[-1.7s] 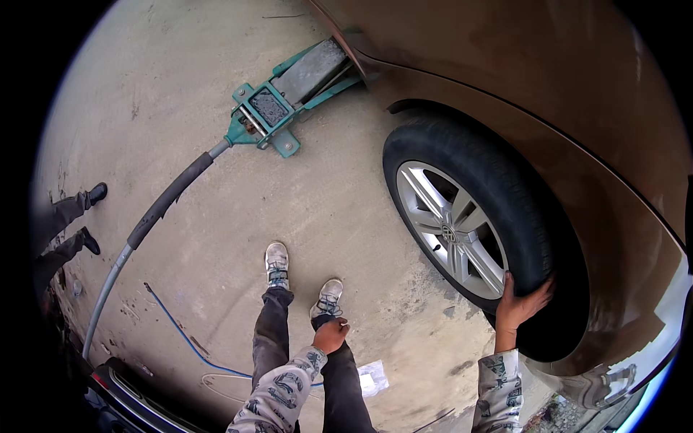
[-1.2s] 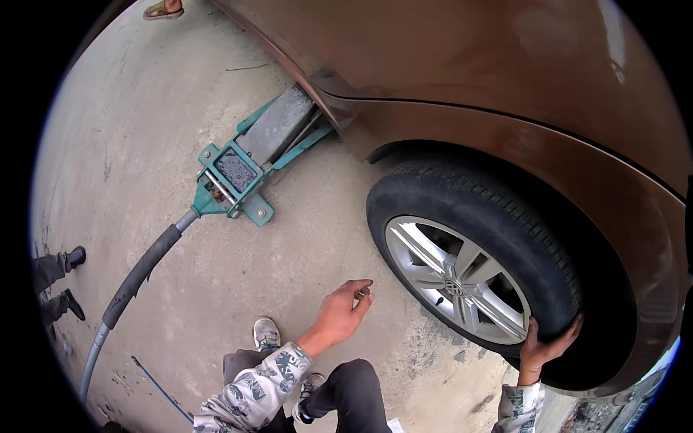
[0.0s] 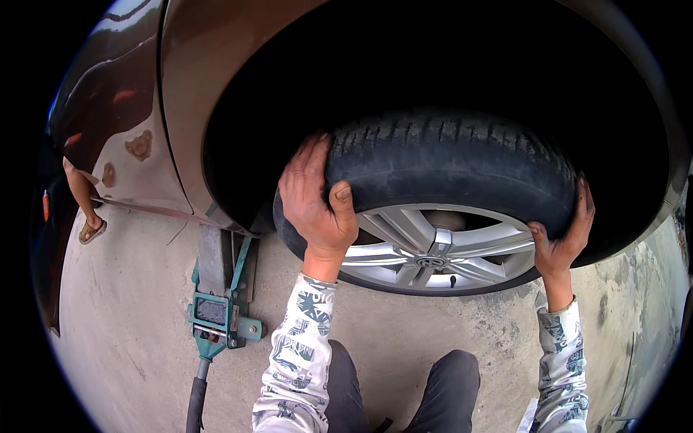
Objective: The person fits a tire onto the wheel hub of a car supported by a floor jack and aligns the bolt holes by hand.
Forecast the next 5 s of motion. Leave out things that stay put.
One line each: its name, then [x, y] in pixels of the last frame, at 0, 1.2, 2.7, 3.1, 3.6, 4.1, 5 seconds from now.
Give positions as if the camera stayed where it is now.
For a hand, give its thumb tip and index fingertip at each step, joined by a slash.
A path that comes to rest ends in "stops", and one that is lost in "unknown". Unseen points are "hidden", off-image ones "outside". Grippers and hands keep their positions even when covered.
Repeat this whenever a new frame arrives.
car wheel with black tire and silver rim: [431, 211] [434, 201] [481, 219] [480, 219] [480, 218] [485, 217] [480, 210]
left hand: [351, 184]/[328, 137] [352, 193]/[327, 146] [306, 156]/[300, 132] [307, 156]/[301, 131] [312, 160]/[303, 131] [306, 166]/[299, 128] [295, 174]/[286, 134]
right hand: [525, 221]/[581, 178] [521, 221]/[573, 179] [515, 234]/[573, 211] [521, 234]/[571, 210] [526, 233]/[579, 216] [527, 234]/[585, 222] [523, 238]/[588, 220]

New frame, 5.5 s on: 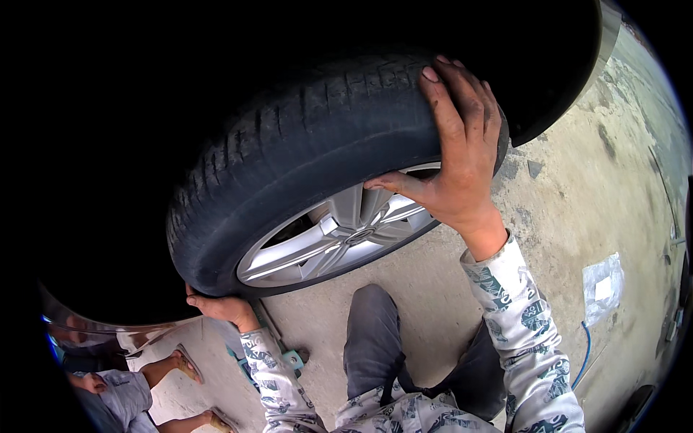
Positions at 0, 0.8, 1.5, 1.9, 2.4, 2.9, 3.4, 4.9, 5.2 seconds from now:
car wheel with black tire and silver rim: [330, 184] [304, 171] [326, 174] [319, 170] [333, 164] [308, 181] [331, 178] [338, 180] [362, 179]
left hand: [185, 303]/[189, 272] [232, 299]/[238, 279] [273, 291]/[284, 280] [264, 283]/[272, 266] [175, 302]/[188, 281] [430, 258]/[423, 245] [211, 302]/[201, 289] [204, 308]/[184, 295] [224, 285]/[188, 260]
right hand: [368, 182]/[413, 74] [491, 136]/[538, 78] [483, 161]/[507, 102] [380, 202]/[372, 163] [396, 217]/[414, 184] [355, 320]/[360, 311] [391, 261]/[397, 247] [379, 249]/[388, 225] [391, 245]/[403, 221]

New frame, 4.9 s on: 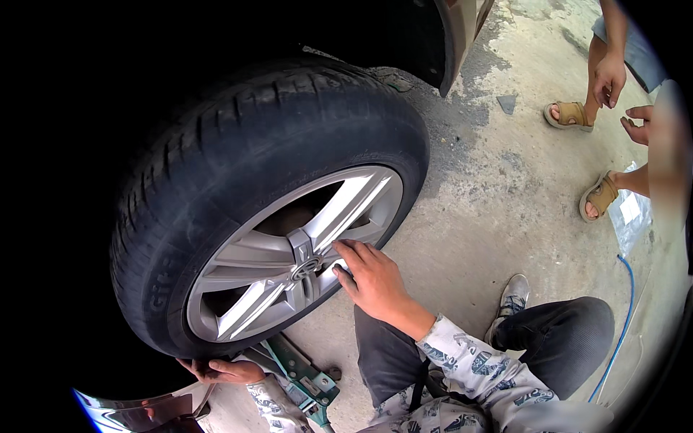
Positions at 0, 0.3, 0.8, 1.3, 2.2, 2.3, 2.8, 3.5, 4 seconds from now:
car wheel with black tire and silver rim: [273, 216] [272, 218] [264, 225] [268, 220] [249, 208] [246, 210] [257, 208] [257, 207] [254, 204]
left hand: [205, 364]/[191, 357] [185, 352]/[161, 338] [184, 360]/[183, 336] [194, 363]/[193, 338] [126, 304]/[109, 267] [130, 319]/[114, 285] [158, 361]/[149, 327] [155, 364]/[147, 331] [140, 357]/[133, 317]
right hand: [337, 269]/[337, 242] [345, 263]/[348, 234] [303, 251]/[293, 235] [315, 226]/[328, 219] [360, 218]/[363, 208] [354, 214]/[358, 205] [335, 207]/[341, 200] [334, 210]/[340, 202] [342, 209]/[350, 204]

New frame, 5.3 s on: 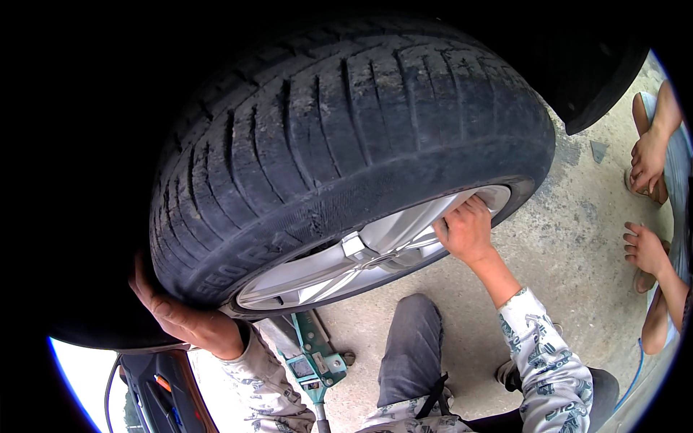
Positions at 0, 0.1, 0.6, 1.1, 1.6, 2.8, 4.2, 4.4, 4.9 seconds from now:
car wheel with black tire and silver rim: [352, 179] [352, 177] [350, 180] [348, 180] [347, 182] [347, 183] [343, 204] [357, 197] [356, 223]
left hand: [145, 311]/[135, 243] [147, 310]/[137, 242] [154, 311]/[140, 252] [159, 317]/[153, 265] [170, 323]/[166, 278] [193, 323]/[193, 294] [605, 200]/[591, 188] [523, 244]/[518, 237] [206, 369]/[204, 352]
right hand: [435, 214]/[438, 204] [435, 214]/[438, 204] [433, 210]/[440, 206] [430, 206]/[442, 207] [425, 204]/[431, 197] [408, 206]/[413, 197] [420, 279]/[427, 270] [471, 272]/[476, 268] [377, 275]/[381, 250]

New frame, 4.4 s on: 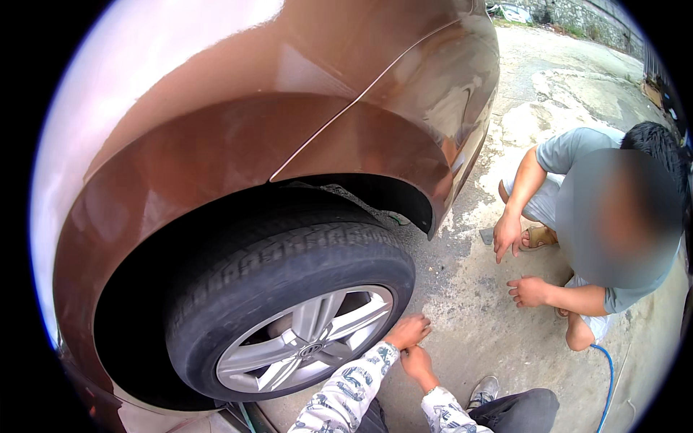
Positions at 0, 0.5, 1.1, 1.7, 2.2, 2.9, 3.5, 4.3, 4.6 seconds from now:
car wheel with black tire and silver rim: [295, 309] [295, 316] [288, 332] [276, 333] [279, 329] [272, 334] [273, 332] [282, 329] [285, 321]
left hand: [429, 324]/[425, 321] [192, 407]/[191, 394] [217, 357]/[187, 342] [220, 357]/[189, 344] unknown
right hand: [393, 356]/[398, 354] [312, 350]/[314, 334] [342, 314]/[324, 278] [350, 316]/[331, 275] [352, 314]/[334, 275] [353, 314]/[335, 275] [353, 315]/[333, 276] [352, 321]/[337, 283] [333, 365]/[310, 342]

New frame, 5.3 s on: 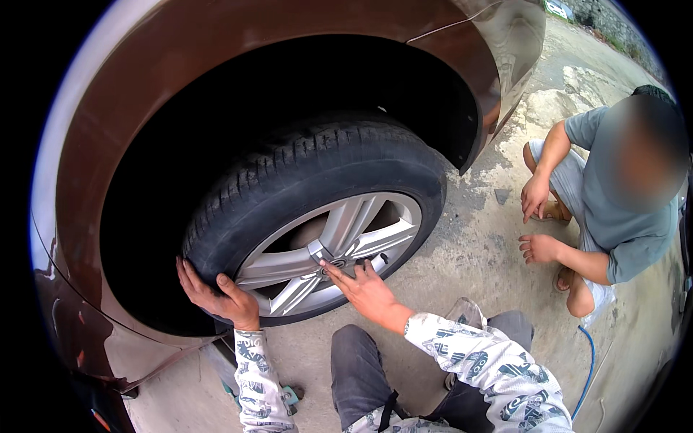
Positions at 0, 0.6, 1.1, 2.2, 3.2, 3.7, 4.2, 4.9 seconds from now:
car wheel with black tire and silver rim: [316, 225] [320, 222] [320, 224] [303, 235] [306, 231] [306, 232] [310, 229] [311, 229]
right hand: [352, 290]/[331, 267] [342, 292]/[340, 278] [337, 278]/[340, 268] [350, 251]/[333, 228] stops

